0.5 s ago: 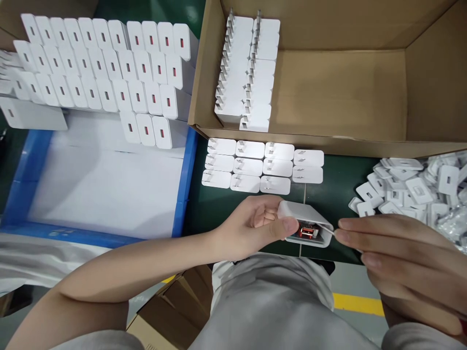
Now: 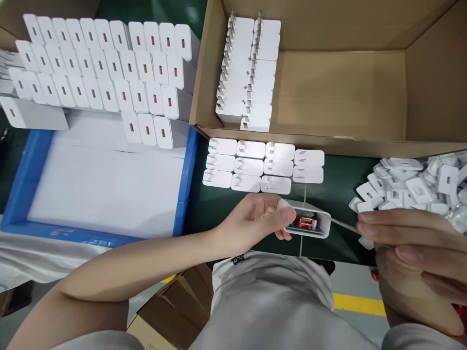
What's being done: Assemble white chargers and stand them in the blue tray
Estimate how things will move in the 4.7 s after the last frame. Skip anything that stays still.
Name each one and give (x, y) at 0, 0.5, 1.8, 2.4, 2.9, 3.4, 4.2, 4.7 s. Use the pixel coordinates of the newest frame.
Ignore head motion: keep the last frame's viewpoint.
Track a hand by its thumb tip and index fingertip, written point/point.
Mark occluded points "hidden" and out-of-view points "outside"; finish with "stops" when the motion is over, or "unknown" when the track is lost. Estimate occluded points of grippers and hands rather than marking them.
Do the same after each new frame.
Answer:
metal tweezers: (369, 234) (369, 240) (368, 236) (367, 237) (365, 242) (395, 208) (317, 193) (317, 193)
left hand: (301, 211)/(290, 232) (303, 213)/(287, 233) (304, 213)/(289, 232) (304, 212)/(290, 232) (306, 222)/(288, 229) (306, 224)/(288, 231) (307, 217)/(287, 227) (299, 208)/(291, 227)
right hand: (427, 282)/(396, 252) (392, 270)/(370, 257) (409, 272)/(376, 260) (408, 270)/(378, 262) (385, 260)/(356, 247) (365, 195)/(348, 186) (320, 249)/(304, 225) (425, 202)/(452, 193)

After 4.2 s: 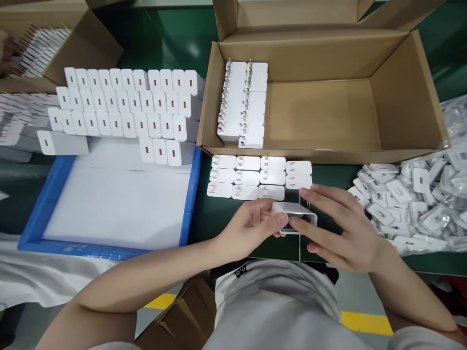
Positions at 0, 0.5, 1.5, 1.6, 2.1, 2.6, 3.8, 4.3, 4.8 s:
white charger body: (294, 217) (292, 217) (290, 222) (286, 218) (292, 214) (285, 211) (292, 218) (293, 216) (289, 215)
white end cap with USB slot: hidden hidden (319, 221) (304, 222) (337, 203) (302, 223) (301, 216) (311, 213) (320, 211)
left hand: (293, 214)/(281, 228) (287, 208)/(284, 227) (287, 216)/(283, 231) (283, 214)/(278, 229) (286, 211)/(282, 226) (286, 211)/(283, 222) (286, 206)/(302, 207) (279, 201)/(297, 207) (278, 197)/(293, 208)
right hand: (310, 245)/(294, 224) (390, 198)/(400, 188) (336, 230)/(322, 230) (318, 233)/(305, 234) (339, 215)/(348, 198) (307, 228)/(301, 228) (310, 226)/(307, 217) unknown

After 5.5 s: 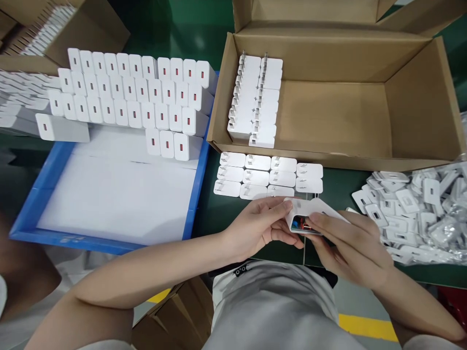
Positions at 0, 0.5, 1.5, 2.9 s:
white end cap with USB slot: (328, 211) (322, 208) (310, 231) (304, 227)
left hand: (298, 204)/(305, 214) (301, 208)/(302, 220) (296, 211)/(303, 219) (304, 221)/(288, 230)
right hand: (312, 228)/(306, 233) (326, 232)/(316, 225) (320, 238)/(313, 239) (314, 230)/(310, 218)

